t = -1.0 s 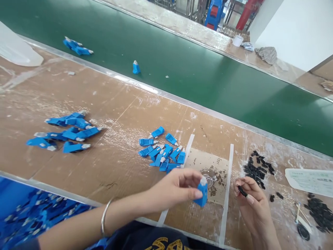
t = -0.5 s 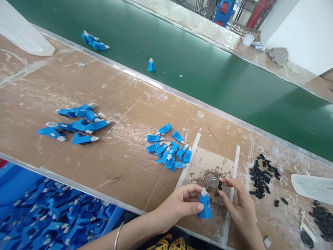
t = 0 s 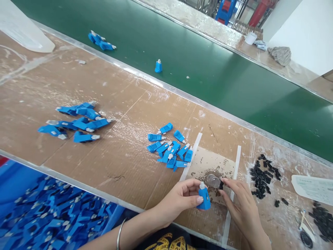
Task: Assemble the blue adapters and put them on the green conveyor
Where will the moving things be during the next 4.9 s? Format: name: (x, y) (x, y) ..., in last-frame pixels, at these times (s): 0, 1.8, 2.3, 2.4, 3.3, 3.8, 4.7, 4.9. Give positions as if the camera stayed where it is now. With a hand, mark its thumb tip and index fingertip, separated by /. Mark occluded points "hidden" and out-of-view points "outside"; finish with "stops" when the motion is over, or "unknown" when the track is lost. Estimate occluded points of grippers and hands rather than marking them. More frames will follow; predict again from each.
bunch of blue adapters: (101, 42) (101, 42) (101, 42) (146, 38) (193, 74) (214, 137) hidden hidden
small black plastic piece: hidden hidden hidden hidden (226, 186) (221, 185) (235, 206) (233, 211)
left hand: (207, 201)/(206, 191) (184, 100)/(181, 84) (162, 72)/(159, 64) (144, 62)/(139, 54) (173, 85)/(173, 82) (203, 140)/(207, 142) (210, 187)/(211, 191) (206, 192)/(212, 195)
right hand: (224, 191)/(223, 182) (252, 173)/(245, 168) unknown

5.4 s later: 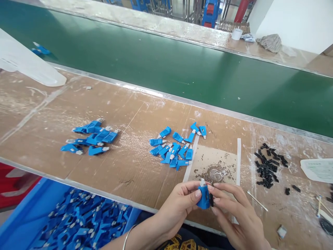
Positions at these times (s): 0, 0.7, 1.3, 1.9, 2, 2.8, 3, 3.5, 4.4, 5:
blue adapter with white tip: (203, 195) (202, 193) (208, 181) (174, 158) (174, 159) (140, 142) (130, 133) (123, 124) stops
blue adapter with white tip: (203, 131) (203, 131) (203, 131) (203, 131) (203, 131) (203, 131) (203, 131) (203, 131) (198, 161) (191, 193)
left hand: (205, 192)/(210, 186) (207, 191)/(210, 182) (203, 179)/(207, 172) (171, 155)/(176, 155) (174, 156)/(182, 158) (147, 142)/(146, 137) (136, 134)/(131, 127) (167, 129)/(167, 123) (203, 163)/(202, 163) (194, 205)/(198, 187)
right hand: (219, 205)/(213, 205) (218, 206)/(204, 197) (199, 223)/(218, 191) (262, 168)/(258, 167) (261, 168)/(258, 169) (256, 176)/(255, 170) (256, 178)/(257, 172) (252, 176)/(249, 173) (230, 186)/(228, 176) (224, 182)/(221, 173)

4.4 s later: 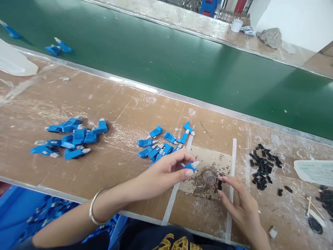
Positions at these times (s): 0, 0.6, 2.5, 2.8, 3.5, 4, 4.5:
blue adapter with white tip: (190, 167) (183, 199) (124, 154) (117, 150) (97, 142) stops
blue adapter with white tip: (188, 127) (188, 127) (188, 127) (188, 127) (201, 136) (188, 190) (192, 200)
left hand: (195, 170)/(194, 169) (185, 213)/(190, 193) (145, 158)/(142, 153) unknown
right hand: (224, 191)/(223, 181) (218, 187)/(216, 178) (251, 178)/(250, 170) (253, 164)/(249, 159) (251, 181)/(241, 168) (248, 174)/(242, 170) (231, 188)/(224, 179)

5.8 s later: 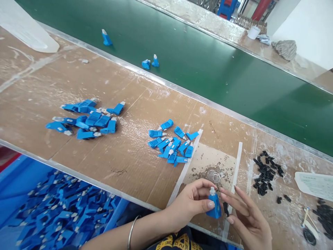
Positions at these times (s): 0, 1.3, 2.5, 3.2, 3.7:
blue adapter with white tip: (193, 135) (193, 135) (202, 177) (204, 188) (212, 194)
small black plastic piece: hidden hidden (239, 185) (220, 180) (221, 202)
left hand: (218, 206)/(215, 191) (120, 125)/(103, 108) (208, 189)/(205, 174) (213, 198)/(205, 185) (219, 204)/(214, 192)
right hand: (231, 216)/(236, 189) (260, 178)/(253, 179) (241, 189)/(237, 182) (222, 184)/(219, 172) (227, 209)/(228, 196)

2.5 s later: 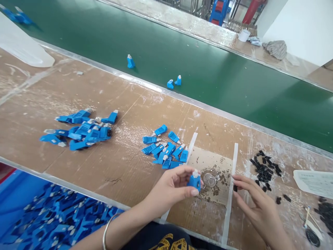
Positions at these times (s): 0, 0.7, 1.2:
blue adapter with white tip: (195, 183) (199, 194) (206, 200)
small black plastic piece: (235, 187) (216, 183) (216, 207)
left hand: (201, 195)/(199, 179) (206, 203)/(200, 190) (213, 209)/(209, 197)
right hand: (237, 192)/(233, 185) (218, 188)/(214, 175) (222, 213)/(222, 200)

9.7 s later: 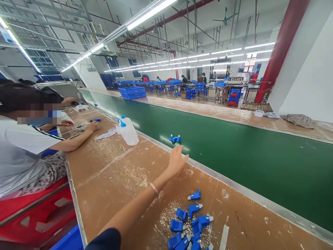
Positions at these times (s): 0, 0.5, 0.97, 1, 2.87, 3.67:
bunch of blue adapters: (175, 140) (182, 139) (199, 210) (200, 213) (205, 206) (205, 206)
left hand: (189, 158)/(188, 150) (185, 139)/(182, 136) (201, 212)/(201, 207) (203, 222)/(203, 216) unknown

